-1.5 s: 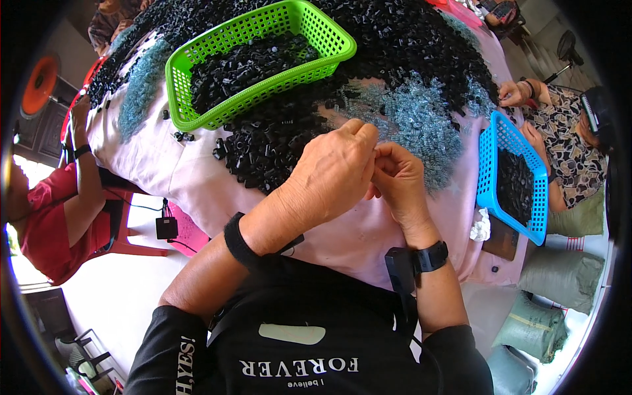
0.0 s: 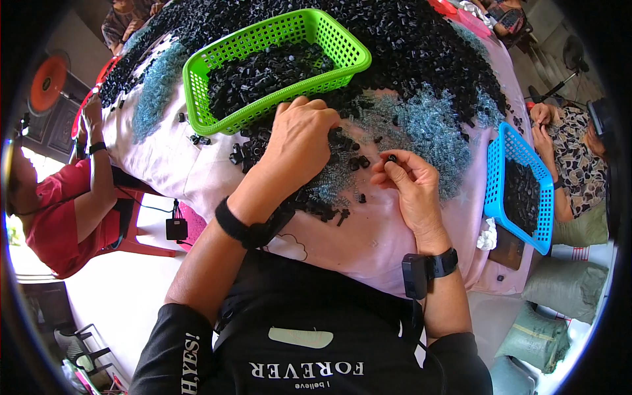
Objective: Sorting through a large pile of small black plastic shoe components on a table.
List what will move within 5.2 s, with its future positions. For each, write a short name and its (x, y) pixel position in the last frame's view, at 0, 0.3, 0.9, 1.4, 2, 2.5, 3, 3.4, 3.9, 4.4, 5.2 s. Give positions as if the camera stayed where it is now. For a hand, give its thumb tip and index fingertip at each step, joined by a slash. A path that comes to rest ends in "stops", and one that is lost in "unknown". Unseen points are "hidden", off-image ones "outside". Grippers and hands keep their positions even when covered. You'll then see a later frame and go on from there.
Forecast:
left hand: (322, 128)/(332, 124) (329, 128)/(336, 126) (365, 151)/(370, 143) (373, 159)/(380, 151) (379, 153)/(388, 143) (377, 167)/(392, 140) (376, 169)/(384, 141) (380, 173)/(384, 149) (385, 173)/(388, 154) (303, 67)/(301, 32) (349, 149)/(352, 144)
right hand: (386, 163)/(380, 155) (391, 160)/(383, 151) (377, 168)/(372, 158) (377, 169)/(371, 158) (382, 164)/(373, 162) (392, 158)/(381, 158) (387, 158)/(376, 157) (385, 159)/(376, 167) (400, 157)/(386, 165) (417, 147)/(396, 149) (387, 161)/(383, 137)

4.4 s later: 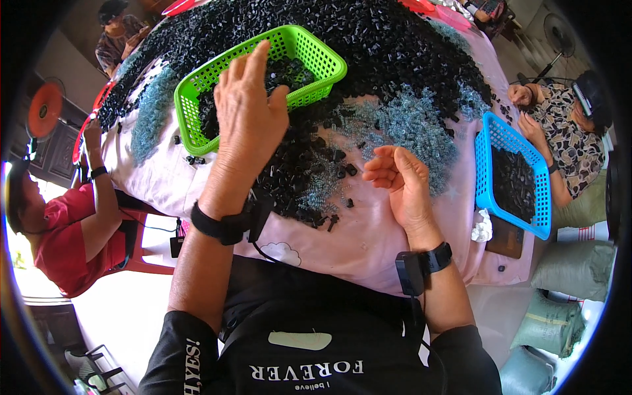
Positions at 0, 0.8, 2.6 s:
left hand: (280, 85)/(274, 52) (335, 157)/(338, 152) (341, 175)/(340, 171)
right hand: (398, 148)/(378, 152) (369, 165)/(365, 142) (353, 199)/(355, 183)

